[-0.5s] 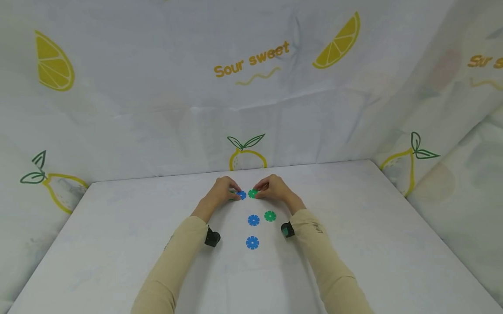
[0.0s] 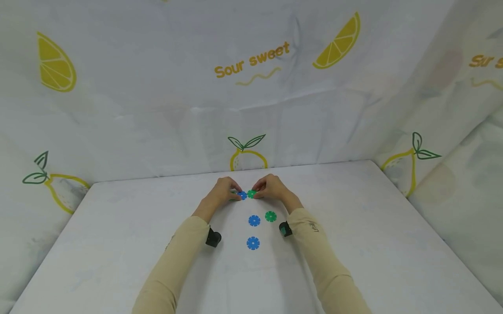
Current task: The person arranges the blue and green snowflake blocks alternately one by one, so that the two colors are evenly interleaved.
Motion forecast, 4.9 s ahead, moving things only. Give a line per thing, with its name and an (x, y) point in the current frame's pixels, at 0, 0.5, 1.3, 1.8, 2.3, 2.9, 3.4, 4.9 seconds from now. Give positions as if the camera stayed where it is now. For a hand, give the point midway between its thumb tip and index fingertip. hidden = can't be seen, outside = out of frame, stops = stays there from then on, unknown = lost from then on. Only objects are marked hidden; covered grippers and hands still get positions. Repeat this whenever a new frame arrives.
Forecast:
blue snowflake block: (253, 243) (253, 243) (253, 243) (253, 243) (253, 243) (253, 243) (253, 252) (261, 277)
left hand: (247, 196) (247, 196) (257, 193) stops
right hand: (259, 194) (260, 194) (265, 192) (270, 199) (261, 229) (252, 237) (256, 245) (268, 278)

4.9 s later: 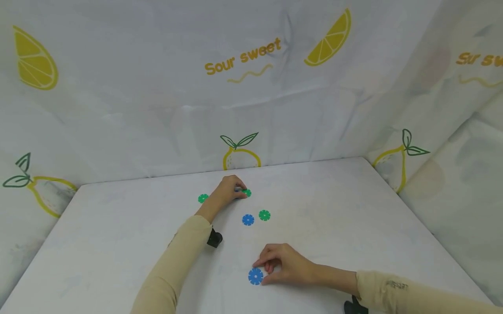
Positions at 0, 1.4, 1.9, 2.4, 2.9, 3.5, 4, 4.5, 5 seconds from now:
blue snowflake block: (255, 277) (261, 268) (273, 235) (288, 210) (283, 196) (271, 189) (262, 188) (257, 191) (256, 191)
right hand: (263, 278) (269, 268) (282, 236) (297, 212) (293, 197) (280, 189) (271, 188) (266, 190) (265, 191)

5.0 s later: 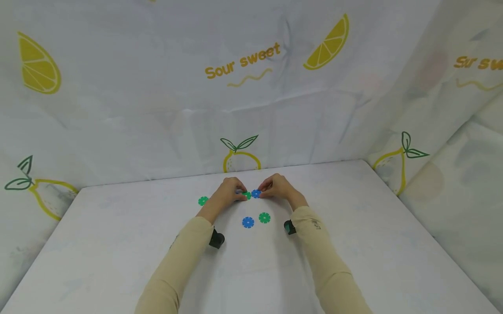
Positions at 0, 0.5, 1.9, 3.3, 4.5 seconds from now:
green snowflake block: (265, 217) (265, 217) (265, 217) (265, 218) (277, 203)
left hand: (252, 196) (253, 196) (264, 194) stops
right hand: (265, 194) (266, 195) (277, 200) (273, 218) (285, 205)

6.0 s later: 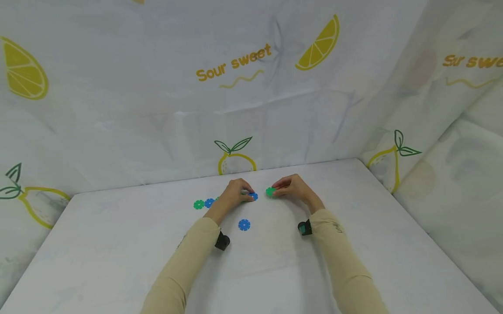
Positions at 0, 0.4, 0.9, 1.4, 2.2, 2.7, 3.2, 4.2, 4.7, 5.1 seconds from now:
blue snowflake block: (244, 225) (244, 225) (244, 225) (244, 225) (244, 225) (244, 225) (248, 232) (257, 256) (257, 257) (259, 267)
right hand: (280, 191) (276, 192) (271, 193) (271, 194) (273, 192) (255, 216) (249, 223) (255, 238) (257, 247) (263, 261)

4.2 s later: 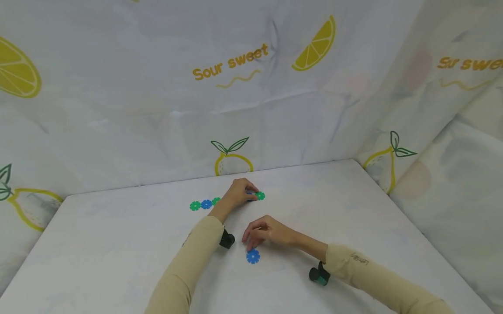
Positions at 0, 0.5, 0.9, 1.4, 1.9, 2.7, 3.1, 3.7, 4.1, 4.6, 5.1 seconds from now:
blue snowflake block: (253, 256) (253, 258) (256, 268) (256, 266) (255, 267) (255, 267) (255, 267) (256, 265) (260, 257) (279, 226) (288, 210)
right hand: (252, 239) (253, 248) (259, 262) (266, 265) (263, 269) (263, 268) (263, 267) (263, 266) (268, 257) (288, 228) (298, 211)

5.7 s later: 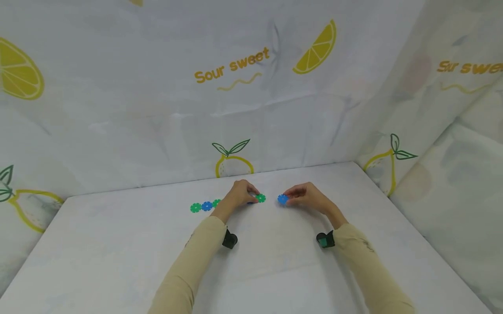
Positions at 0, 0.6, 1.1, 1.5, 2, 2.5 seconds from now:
blue snowflake block: (283, 200) (276, 194) (272, 196) stops
left hand: (264, 199) (265, 198) (265, 198) (265, 198) (265, 198) (255, 187)
right hand: (292, 200) (285, 194) (281, 195) (281, 196) (280, 197) (285, 188)

